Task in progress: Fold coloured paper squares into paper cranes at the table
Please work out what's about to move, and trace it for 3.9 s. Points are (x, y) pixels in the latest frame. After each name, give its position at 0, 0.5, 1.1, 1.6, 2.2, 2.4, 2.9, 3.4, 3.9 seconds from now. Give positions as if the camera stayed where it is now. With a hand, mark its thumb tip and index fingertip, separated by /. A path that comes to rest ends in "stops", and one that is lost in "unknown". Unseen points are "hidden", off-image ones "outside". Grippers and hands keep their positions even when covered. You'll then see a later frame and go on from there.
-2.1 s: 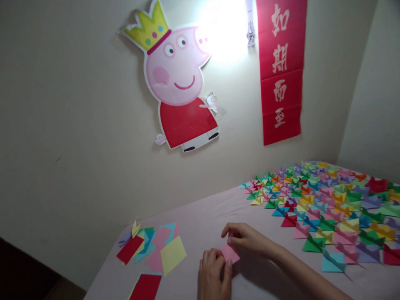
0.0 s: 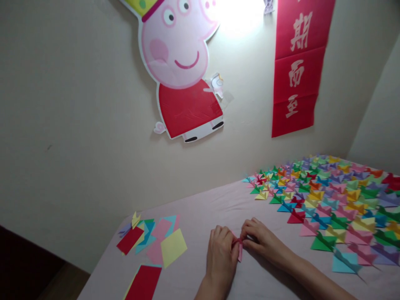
pink paper crane: (239, 248) (238, 249) (237, 249) (235, 248) (235, 247) (234, 244) (231, 238) (234, 241) (234, 244)
left hand: (234, 242)/(237, 247) (232, 243)/(236, 246) (232, 242)/(234, 245) (231, 236)/(235, 243) (232, 234)/(236, 243) (230, 235)/(231, 235) (227, 243)/(228, 234) (230, 243)/(230, 236) (237, 257)/(235, 238)
right hand: (242, 240)/(245, 246) (241, 242)/(240, 243) (244, 241)/(240, 243) (238, 239)/(238, 242) (239, 239)/(239, 243) (238, 236)/(239, 240) (234, 235)/(229, 239) (239, 238)/(234, 240) (238, 238)/(232, 237)

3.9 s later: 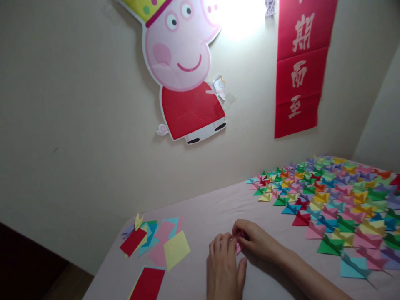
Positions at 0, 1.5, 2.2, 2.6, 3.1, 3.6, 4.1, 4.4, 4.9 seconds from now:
pink paper crane: (238, 247) (241, 242) (241, 241) (242, 238) (241, 240) (242, 239) (241, 239) (239, 243) (237, 242)
left hand: (241, 260)/(239, 240) (253, 269)/(243, 244) (257, 267)/(245, 238) (257, 267)/(246, 241) (249, 280)/(240, 252) (255, 264)/(245, 238) (245, 259)/(244, 246) (241, 246)/(239, 238) (238, 240)/(238, 241)
right hand: (242, 240)/(236, 239) (239, 228)/(243, 235) (242, 229)/(243, 223) (245, 224)/(241, 221) (245, 224)/(241, 221) (245, 223)/(241, 221) (248, 234)/(242, 240) (247, 239)/(243, 245) (243, 238)/(243, 243)

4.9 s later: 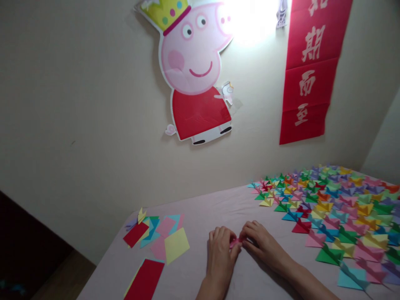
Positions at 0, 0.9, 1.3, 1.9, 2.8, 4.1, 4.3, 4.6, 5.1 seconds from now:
pink paper crane: (236, 243) (237, 245) (239, 243) (239, 245) (234, 234) (236, 239) stops
left hand: (236, 242)/(236, 242) (240, 248)/(239, 244) (237, 242)/(238, 244) (235, 240)/(237, 247) (229, 235)/(232, 240) (236, 237)/(236, 242) stops
right hand: (242, 240)/(241, 245) (241, 242)/(240, 245) (240, 242)/(240, 245) (240, 238)/(240, 244) (237, 233)/(239, 242) (238, 235)/(240, 240) (238, 236)/(240, 240) (238, 236)/(241, 240) (235, 238)/(240, 246)

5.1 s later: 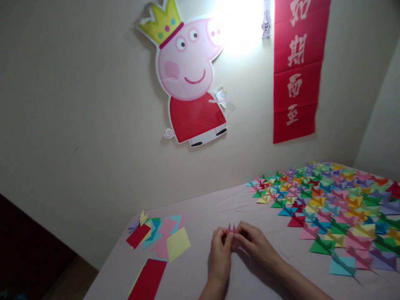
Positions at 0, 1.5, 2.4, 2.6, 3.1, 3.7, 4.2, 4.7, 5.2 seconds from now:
right hand: (233, 233)/(238, 241) (234, 233)/(240, 242) (235, 230)/(240, 237) (234, 231)/(241, 237) (236, 230)/(240, 237) (237, 227)/(236, 228) (237, 227)/(241, 234) (237, 226)/(240, 230) (236, 229)/(238, 234)

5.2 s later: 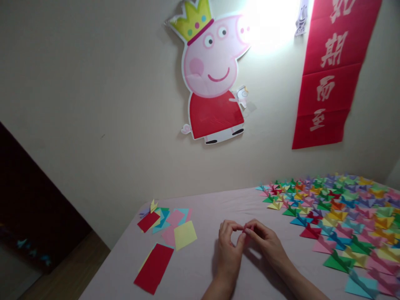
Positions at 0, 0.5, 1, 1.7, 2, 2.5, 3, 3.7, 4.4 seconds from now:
pink paper crane: (244, 230) (244, 233) (245, 233) (245, 233) (244, 234) (245, 233) (245, 235) (245, 235) (249, 239)

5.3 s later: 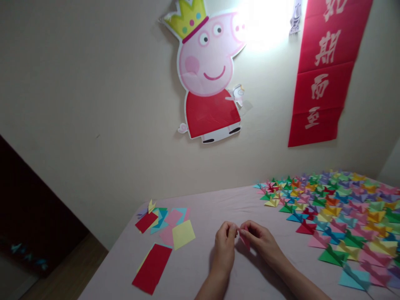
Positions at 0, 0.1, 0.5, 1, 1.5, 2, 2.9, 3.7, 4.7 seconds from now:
pink paper crane: (243, 237) (243, 236) (240, 235) (241, 233) (237, 230) (237, 230) (240, 231) stops
left hand: (235, 223)/(238, 233) (233, 222)/(238, 232) (235, 225)/(235, 233) (243, 227)/(240, 236) (235, 225)/(234, 235) (234, 226)/(234, 235) (239, 226)/(241, 237) (241, 229)/(241, 234) (240, 233)/(231, 228)
right hand: (239, 229)/(244, 235) (240, 229)/(244, 231) (241, 229)/(241, 223) (244, 227)/(246, 227) (243, 232)/(242, 236) (243, 234)/(241, 235) (242, 228)/(245, 233) (241, 227)/(243, 231) (240, 231)/(241, 229)

